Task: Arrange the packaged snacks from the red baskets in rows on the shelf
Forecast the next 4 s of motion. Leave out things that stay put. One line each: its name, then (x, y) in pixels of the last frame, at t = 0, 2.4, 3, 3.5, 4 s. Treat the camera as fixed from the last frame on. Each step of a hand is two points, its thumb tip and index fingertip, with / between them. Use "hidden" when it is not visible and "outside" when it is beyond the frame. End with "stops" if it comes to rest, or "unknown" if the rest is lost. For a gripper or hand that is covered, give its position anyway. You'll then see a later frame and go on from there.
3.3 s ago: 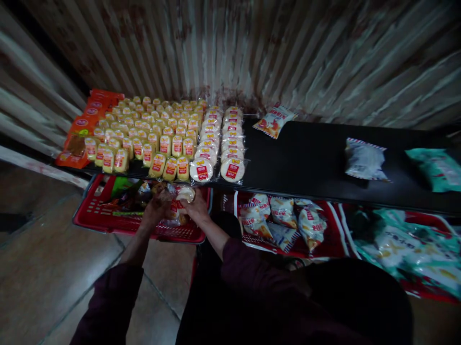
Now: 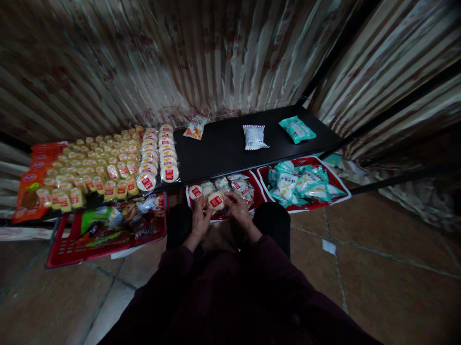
round rice cracker packet with red label: (215, 200) (210, 202) (210, 199) (215, 196) (211, 185)
left hand: (209, 207)/(203, 196) (203, 196)/(206, 195) (201, 196)/(207, 194) (212, 200)/(209, 192) (209, 191)/(206, 182)
right hand: (224, 198)/(224, 196) (207, 210)/(207, 199) (208, 207)/(210, 196) (216, 198)/(213, 195) (218, 185)/(217, 179)

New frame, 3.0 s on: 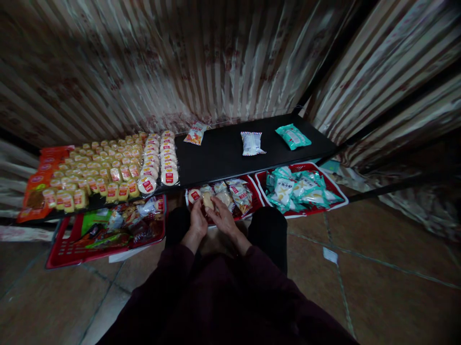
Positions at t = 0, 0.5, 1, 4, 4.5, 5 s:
round rice cracker packet with red label: (208, 202) (214, 199) (210, 188) (183, 133) stops
left hand: (200, 199)/(205, 197) (210, 203)/(208, 195) (207, 194)/(205, 185) (184, 136)/(187, 137) (185, 139)/(189, 138) unknown
right hand: (206, 209)/(209, 199) (214, 201)/(212, 199) (216, 188)/(216, 182) (188, 134)/(186, 132) (186, 138)/(182, 134) (189, 140)/(184, 135)

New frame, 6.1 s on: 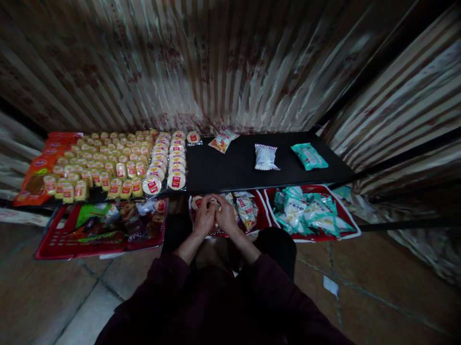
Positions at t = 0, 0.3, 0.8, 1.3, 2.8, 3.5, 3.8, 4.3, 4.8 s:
round rice cracker packet with red label: hidden (211, 219) (212, 221) (209, 215) (211, 217) (211, 211) (214, 207) stops
left hand: (211, 203)/(212, 197) (206, 224)/(208, 217) (208, 229)/(209, 223) (210, 221)/(209, 216) (207, 223)/(204, 212) (204, 207)/(202, 205) (205, 204)/(204, 201) (205, 204)/(202, 205) (210, 205)/(210, 203)
right hand: (216, 204)/(210, 196) (221, 218)/(216, 212) (223, 224)/(217, 220) (212, 221)/(204, 211) (218, 213)/(215, 211) (218, 214)/(220, 211) (222, 212)/(224, 209) (222, 212)/(223, 205) (220, 213)/(222, 205)

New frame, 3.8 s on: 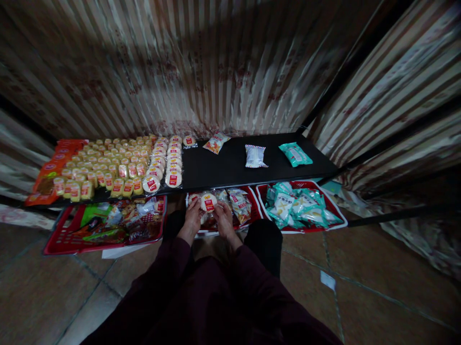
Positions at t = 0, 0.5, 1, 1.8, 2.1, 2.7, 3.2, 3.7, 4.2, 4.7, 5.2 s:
round rice cracker packet with red label: (208, 202) (208, 202) (210, 200) (203, 199) (203, 200) (206, 200) (207, 199) (205, 195) (201, 188) (199, 181) (199, 175)
right hand: (216, 205)/(218, 203) (215, 205)/(217, 200) (213, 205)/(215, 198) (202, 214)/(204, 201) (209, 210)/(208, 200) (205, 209)/(208, 199) (208, 207)/(208, 199) (212, 199)/(213, 192) (209, 194)/(211, 188) (208, 186)/(208, 183) (206, 181)/(207, 177)

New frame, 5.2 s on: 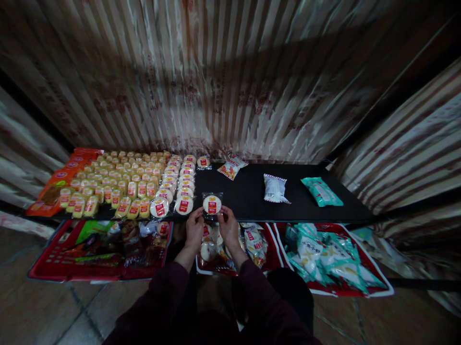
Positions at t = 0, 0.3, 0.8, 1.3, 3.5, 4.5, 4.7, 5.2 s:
round rice cracker packet with red label: (212, 204) (212, 200) (212, 193) (210, 185) (205, 167) stops
left hand: (202, 218)/(203, 208) (201, 214)/(204, 205) (203, 205)/(205, 196) (205, 197)/(206, 188) (209, 171)/(208, 170) (210, 178)/(212, 174) (211, 184)/(213, 180) (220, 219)/(222, 214)
right hand: (220, 213)/(220, 208) (219, 208)/(219, 203) (219, 200)/(218, 195) (217, 192)/(217, 187) (212, 173)/(211, 169) (210, 179)/(209, 172) (211, 184)/(209, 178) (220, 220)/(216, 211)

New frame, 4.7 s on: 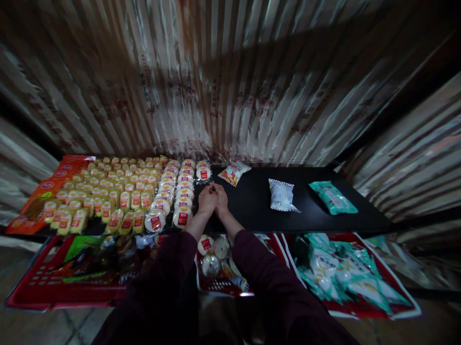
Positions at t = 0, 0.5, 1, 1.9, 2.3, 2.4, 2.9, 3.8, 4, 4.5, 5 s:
round rice cracker packet with red label: (210, 265) (210, 265) (210, 264) (211, 262) (213, 264) (213, 264) (218, 266) (221, 263) (222, 262) (223, 257) (223, 257)
left hand: (211, 193)/(214, 187) (222, 234)/(224, 227) unknown
right hand: (212, 193)/(209, 185) (223, 235)/(218, 224) (218, 272)/(211, 264) (219, 272)/(217, 265) (223, 270)/(220, 261) (225, 267)/(223, 260) (229, 265)/(228, 259) (234, 265)/(236, 262) stops

